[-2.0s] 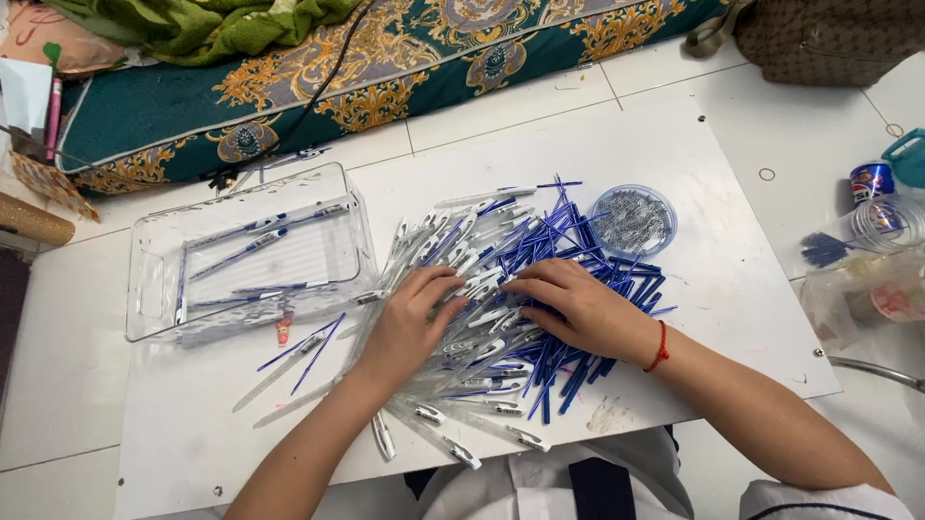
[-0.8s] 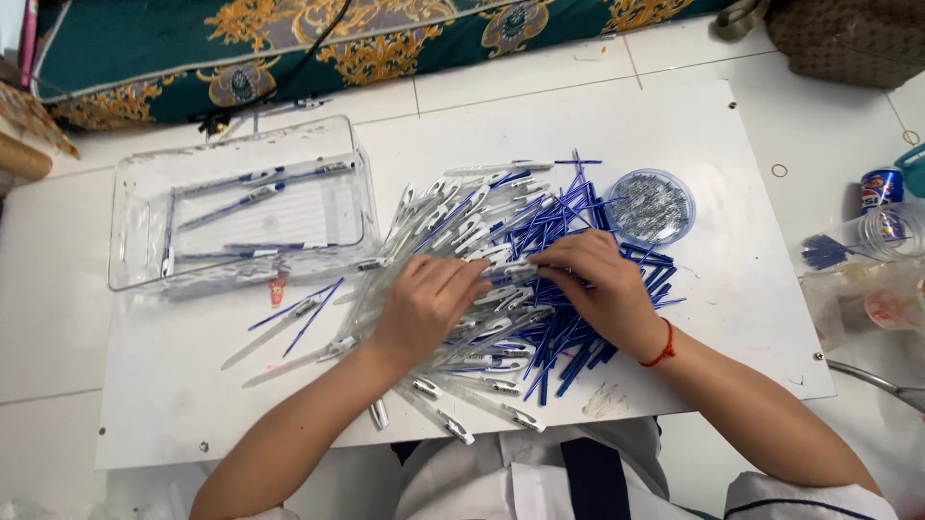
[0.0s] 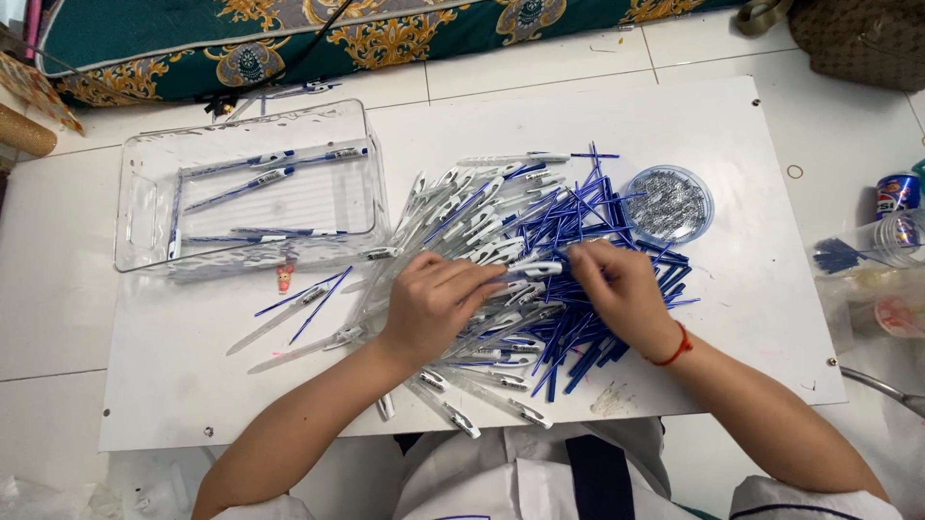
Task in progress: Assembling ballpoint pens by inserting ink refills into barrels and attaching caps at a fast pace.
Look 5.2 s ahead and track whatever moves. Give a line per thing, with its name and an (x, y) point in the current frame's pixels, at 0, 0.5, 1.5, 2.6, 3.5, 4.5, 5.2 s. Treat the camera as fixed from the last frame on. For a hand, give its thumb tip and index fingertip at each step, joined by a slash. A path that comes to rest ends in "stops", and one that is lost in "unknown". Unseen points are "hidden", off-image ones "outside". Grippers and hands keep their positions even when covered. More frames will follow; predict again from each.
clear pen with white clip: (513, 270) (514, 283) (434, 245) (437, 240) hidden hidden hidden
blue ink refill: hidden (566, 264) (638, 217) (598, 261) hidden hidden hidden
left hand: (498, 283)/(505, 269) (492, 281)/(504, 275) (435, 249)/(430, 242) (418, 261)/(418, 258) (456, 275)/(459, 269) (457, 278)/(449, 272) (443, 289)/(439, 281)
right hand: (570, 256)/(580, 287) (560, 263)/(593, 307) (679, 192)/(677, 255) (595, 263)/(634, 283) (583, 270)/(617, 294) (577, 277)/(607, 297) (578, 281)/(604, 298)

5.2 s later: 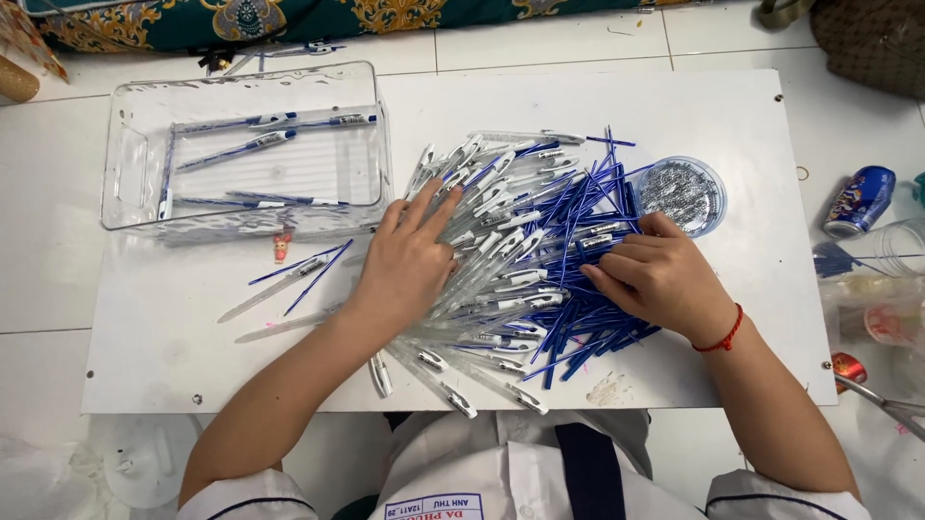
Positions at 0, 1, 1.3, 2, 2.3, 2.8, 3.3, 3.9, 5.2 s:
clear pen with white clip: (330, 123) (330, 123) (329, 134) (513, 275) (514, 272) (510, 257) (519, 272) (519, 276) (490, 251)
blue ink refill: hidden hidden hidden hidden hidden hidden hidden (578, 277) (618, 235)
left hand: (448, 264)/(445, 256) (340, 143)/(352, 127) (313, 140)/(313, 137) (501, 279)/(501, 265) (492, 277)/(497, 268) (485, 261)/(487, 257) (493, 284)/(502, 272) (487, 281)/(497, 273) (471, 252)/(468, 257)
right hand: (587, 265)/(612, 284) (675, 198)/(678, 186) (646, 219)/(642, 204) (564, 279)/(563, 273) (571, 257)/(578, 295) (569, 264)/(565, 251) (580, 250)/(615, 307) (580, 264)/(591, 316) (629, 243)/(650, 231)

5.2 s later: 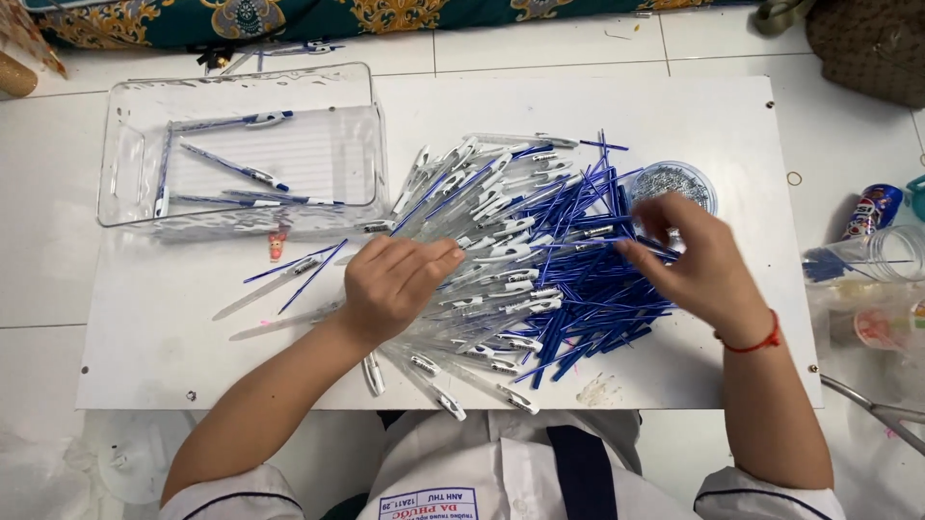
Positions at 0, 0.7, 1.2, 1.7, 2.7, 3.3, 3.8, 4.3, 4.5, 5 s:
clear pen with white clip: (477, 253) (473, 246) (497, 292) (493, 298) hidden hidden hidden hidden hidden hidden
clear pen with white clip: (234, 166) (234, 166) (234, 166) (234, 166) (227, 169) (364, 124) (521, 272) (520, 268) (507, 256) (492, 248)
left hand: (460, 254)/(457, 258) (446, 249)/(445, 252) (486, 283)/(486, 299) (475, 292)/(473, 311) (255, 173)/(246, 154) (344, 170)/(361, 141) (517, 276)/(519, 262) (510, 270)/(520, 266) (495, 258)/(505, 254) (474, 251)/(487, 243)
right hand: (617, 246)/(638, 235) (576, 265)/(596, 261) (565, 273)/(506, 277) (549, 273)/(517, 286) (599, 236)/(595, 235) (607, 237)/(587, 222) (563, 270)/(562, 271) (575, 245)/(607, 296) (611, 232)/(625, 265) (633, 231)/(622, 254)

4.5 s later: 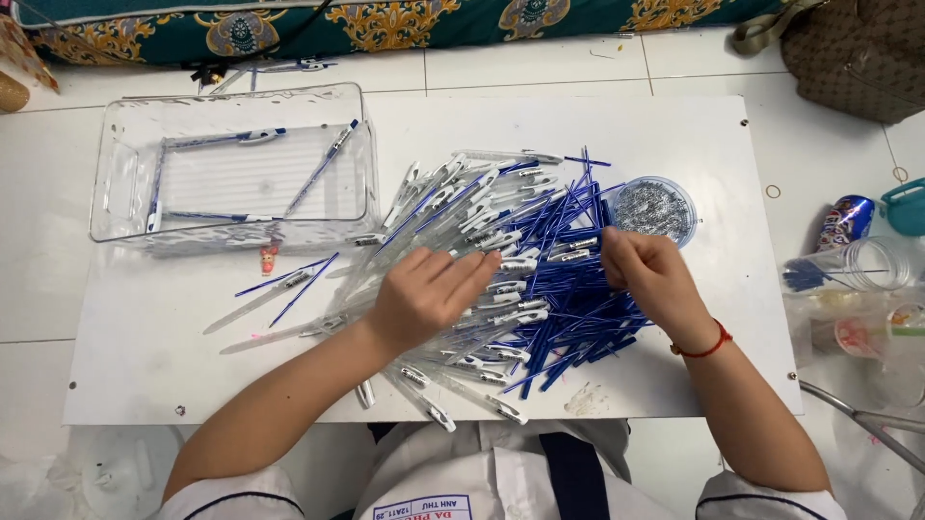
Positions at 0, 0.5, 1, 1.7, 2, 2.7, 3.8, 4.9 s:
clear pen with white clip: (494, 263) (481, 256) (459, 235) (470, 247) (465, 243) (470, 261) (516, 335) hidden
blue ink refill: (593, 254) (592, 254) (598, 235) (600, 244) (689, 219) hidden hidden hidden
left hand: (485, 267)/(495, 263) (464, 260)/(477, 252) (449, 237)/(464, 224) (484, 262)/(479, 235) (463, 253)/(462, 243) (471, 267)/(475, 253) (518, 328)/(530, 322) (321, 212)/(314, 195)
right hand: (597, 241)/(611, 273) (619, 240)/(608, 263) (642, 223)/(625, 250) (639, 227)/(624, 259) (719, 220)/(687, 232) (636, 257)/(619, 259) (534, 319)/(517, 301) (602, 255)/(599, 234)

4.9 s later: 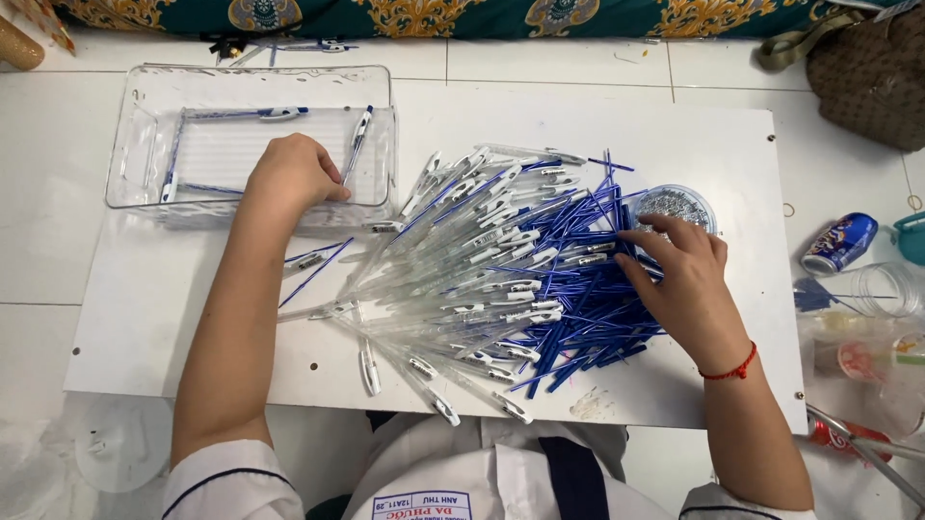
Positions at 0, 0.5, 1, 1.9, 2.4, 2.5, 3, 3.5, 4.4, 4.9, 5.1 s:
clear pen with white clip: (351, 156) (371, 121) (537, 266) (537, 257) (540, 268) (542, 267) (542, 278) (549, 267) (545, 266) (539, 278) (473, 210)
blue ink refill: hidden hidden hidden hidden hidden hidden hidden hidden hidden (594, 290) (651, 240)
left hand: (338, 196)/(332, 178) (326, 139)/(335, 141) (488, 264)/(484, 265) (482, 262)/(485, 255) (489, 266)/(493, 260) (488, 266)/(493, 260) (500, 283)/(504, 276) (492, 266)/(500, 262) (488, 261)/(496, 257) (490, 273)/(482, 281) (405, 219)/(413, 208)
right hand: (620, 260)/(619, 238) (620, 253)/(613, 226) (594, 272)/(586, 265) (605, 266)/(600, 248) (601, 273)/(604, 306) (610, 267)/(614, 314) (588, 272)/(605, 313) (623, 247)/(641, 320) (614, 265)/(634, 322) (601, 262)/(629, 317) (678, 226)/(713, 278)

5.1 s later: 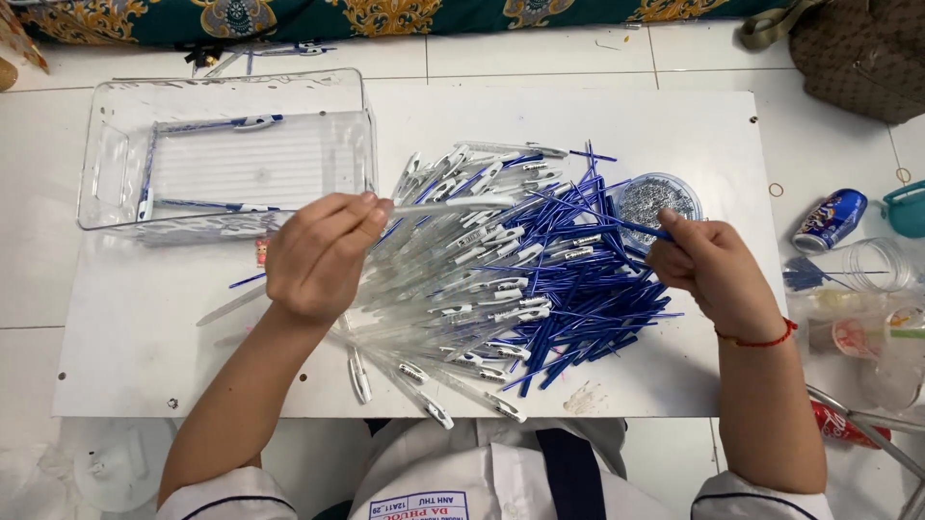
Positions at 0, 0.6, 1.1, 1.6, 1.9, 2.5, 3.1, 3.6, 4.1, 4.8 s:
clear pen with white clip: (451, 207) (463, 234) (476, 241) hidden hidden hidden hidden hidden hidden hidden
clear pen with white clip: (218, 198) (218, 198) (218, 198) (218, 198) (218, 198) (218, 198) (228, 205) (274, 196) (346, 125) (508, 295)
blue ink refill: (636, 227) (622, 244) (617, 248) hidden hidden hidden hidden hidden hidden hidden
left hand: (383, 219)/(391, 207) (444, 250)/(436, 232) (459, 248)/(461, 248) (492, 282)/(494, 278) (458, 247)/(461, 237) (531, 330)/(524, 299) (243, 205)/(267, 196) (290, 183)/(287, 164) (362, 130)/(355, 120) (529, 310)/(538, 288)
right hand: (662, 212)/(699, 263) (647, 226)/(685, 269) (633, 233)/(641, 290) (564, 284)/(556, 253) (603, 255)/(601, 236) (555, 314)/(541, 308) (643, 241)/(641, 226) (634, 242)/(630, 230) (615, 248)/(606, 232) (554, 297)/(546, 289)

